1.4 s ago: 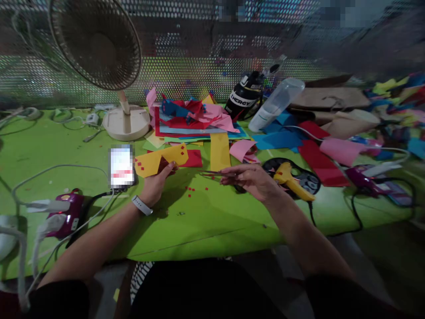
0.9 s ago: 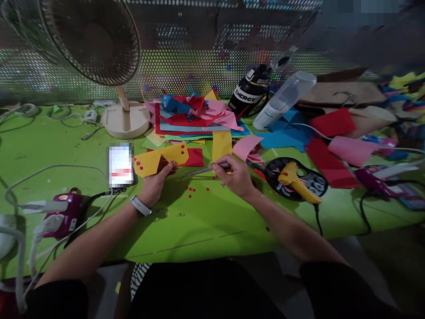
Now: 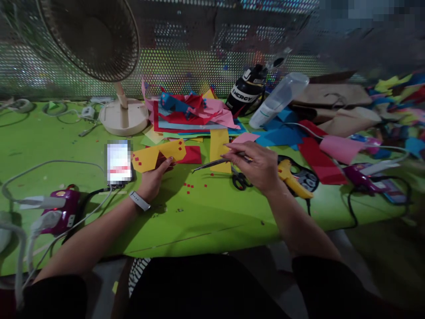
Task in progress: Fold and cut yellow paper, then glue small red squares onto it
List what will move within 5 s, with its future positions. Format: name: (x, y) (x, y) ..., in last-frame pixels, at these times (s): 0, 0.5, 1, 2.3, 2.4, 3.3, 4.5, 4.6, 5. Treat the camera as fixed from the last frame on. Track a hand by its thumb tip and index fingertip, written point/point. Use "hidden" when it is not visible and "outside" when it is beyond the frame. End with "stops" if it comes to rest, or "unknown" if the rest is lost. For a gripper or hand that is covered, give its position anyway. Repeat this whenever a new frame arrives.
metal tweezers: (212, 164) (208, 173) (219, 176) (212, 182) (212, 185) (212, 187) (218, 185) (217, 186) (216, 189)
right hand: (224, 156)/(223, 148) (193, 175)/(185, 163) (203, 178)/(199, 176) (199, 185)/(194, 185) (199, 187)/(193, 187) (199, 187)/(190, 174) (204, 184)/(196, 178) (204, 186)/(196, 179) (202, 189)/(193, 183)

